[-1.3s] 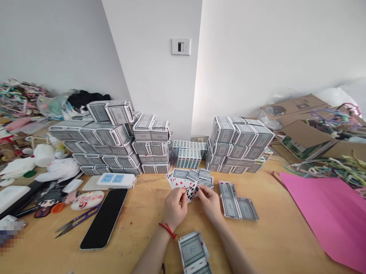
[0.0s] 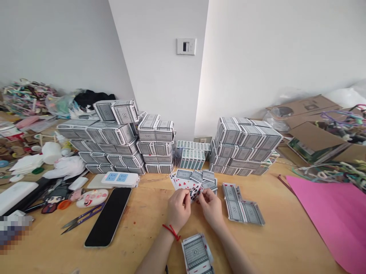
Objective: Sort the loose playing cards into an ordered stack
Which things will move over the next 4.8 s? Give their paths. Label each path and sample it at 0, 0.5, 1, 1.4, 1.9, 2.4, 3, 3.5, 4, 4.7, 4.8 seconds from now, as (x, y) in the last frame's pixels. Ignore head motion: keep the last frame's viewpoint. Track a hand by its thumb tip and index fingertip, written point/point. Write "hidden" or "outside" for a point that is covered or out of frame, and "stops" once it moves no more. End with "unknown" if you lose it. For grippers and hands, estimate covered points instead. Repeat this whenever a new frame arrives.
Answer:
left hand: (188, 197)/(191, 198) (188, 196)/(191, 197) (187, 196)/(189, 197) (186, 194)/(188, 195) (184, 193)/(186, 193) (183, 192)/(184, 193) (184, 192)/(186, 193) (186, 193)/(187, 194) (188, 195)/(189, 197) (190, 199)/(192, 201) (190, 200)/(193, 201)

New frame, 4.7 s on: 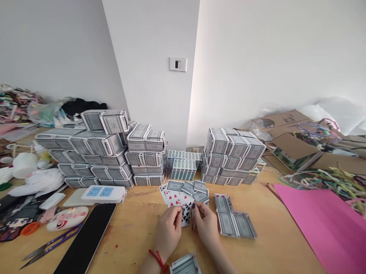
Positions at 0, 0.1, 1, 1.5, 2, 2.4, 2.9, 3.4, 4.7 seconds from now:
left hand: (181, 214)/(183, 216) (181, 215)/(184, 216) (179, 214)/(183, 216) (178, 212)/(181, 214) (177, 211)/(179, 211) (176, 210)/(177, 210) (176, 209)/(176, 210) (179, 211)/(179, 217) (180, 210)/(181, 214)
right hand: (195, 207)/(192, 206) (196, 206)/(192, 207) (193, 208)/(193, 217) (192, 210)/(195, 222) (191, 212)/(194, 222) (191, 213)/(190, 220) (190, 214)/(188, 215) (192, 212)/(193, 205) (192, 210)/(193, 216)

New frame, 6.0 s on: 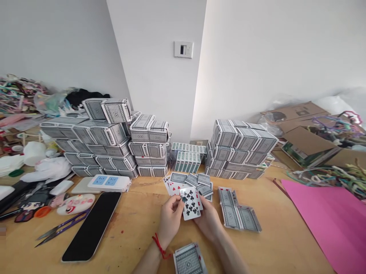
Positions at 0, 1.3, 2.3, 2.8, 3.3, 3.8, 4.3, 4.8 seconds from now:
playing cards with ten of clubs on top: (190, 203) (187, 198) (188, 203) (185, 203) (182, 204) stops
left hand: (185, 202)/(185, 204) (183, 199)/(184, 200) (184, 201)/(185, 195) (180, 200)/(181, 194) (180, 200)/(180, 201) (179, 201)/(179, 198) (181, 203)/(182, 197) (180, 202)/(182, 194)
right hand: (199, 195)/(193, 197) (195, 200)/(193, 203) (195, 199)/(197, 210) (190, 209)/(186, 207) (188, 214)/(182, 204) stops

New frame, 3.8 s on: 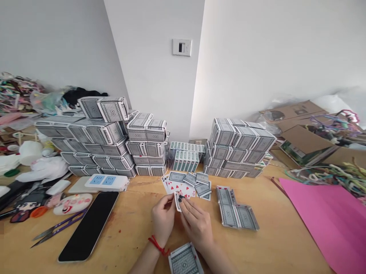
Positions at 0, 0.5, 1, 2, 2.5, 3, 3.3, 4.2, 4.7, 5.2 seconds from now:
playing cards with ten of clubs on top: (179, 202) (179, 202) (178, 201) (174, 206) (174, 207) (175, 206) (195, 193) (185, 197) (184, 203) (183, 206)
left hand: (177, 200)/(177, 197) (179, 202)/(180, 196) (178, 201)/(180, 193) (178, 204)/(179, 196) (180, 204)/(181, 197) (182, 203)/(183, 206) (183, 202)/(184, 195) (180, 203)/(180, 209) (178, 200)/(179, 205) (178, 199)/(178, 200)
right hand: (184, 213)/(177, 203) (185, 213)/(178, 204) (186, 212)/(177, 202) (189, 216)/(173, 207) (188, 216)/(172, 209) (188, 214)/(177, 206) (200, 196)/(199, 189) (190, 205)/(186, 203) (188, 206)/(186, 211) (187, 207)/(187, 215)

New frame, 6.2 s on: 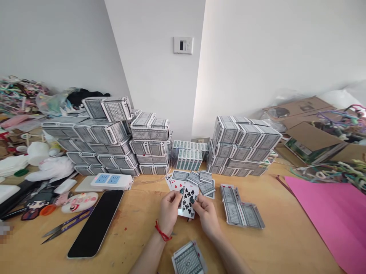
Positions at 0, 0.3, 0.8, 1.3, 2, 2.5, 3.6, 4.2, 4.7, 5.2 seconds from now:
left hand: (182, 194)/(180, 203) (182, 194)/(180, 202) (184, 195)/(182, 206) (186, 198)/(184, 208) (190, 201)/(189, 210) (186, 198)/(185, 184) (183, 195)/(184, 186) (185, 196)/(186, 195) (185, 198)/(185, 199) (183, 198)/(183, 200)
right hand: (192, 200)/(193, 208) (193, 200)/(194, 207) (196, 198)/(197, 206) (197, 196)/(198, 203) (201, 193)/(199, 201) (198, 197)/(193, 192) (198, 196)/(195, 197) (199, 196)/(198, 201) (198, 197)/(193, 195) (197, 198)/(193, 197)

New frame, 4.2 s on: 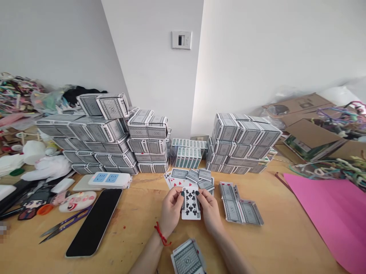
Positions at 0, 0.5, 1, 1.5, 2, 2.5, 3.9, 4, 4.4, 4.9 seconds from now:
playing cards with ten of clubs on top: (190, 203) (190, 205) (189, 206) (190, 206) (189, 207) (186, 211) (190, 210) (190, 209) (189, 209) (190, 207)
left hand: (184, 194)/(185, 193) (184, 196)/(184, 198) (182, 197)/(182, 198) (185, 197)/(184, 196) (184, 199)/(185, 198) (185, 201)/(182, 201) (185, 200)/(187, 200) (184, 200)/(187, 200) (186, 201)/(185, 200) (184, 199)/(188, 195)
right hand: (198, 194)/(197, 199) (197, 195)/(192, 193) (196, 196)/(192, 195) (196, 197)/(194, 199) (194, 198)/(193, 198) (192, 201)/(192, 200) (193, 198)/(194, 196) (194, 198)/(194, 197) (193, 200)/(195, 200) (196, 199)/(196, 197)

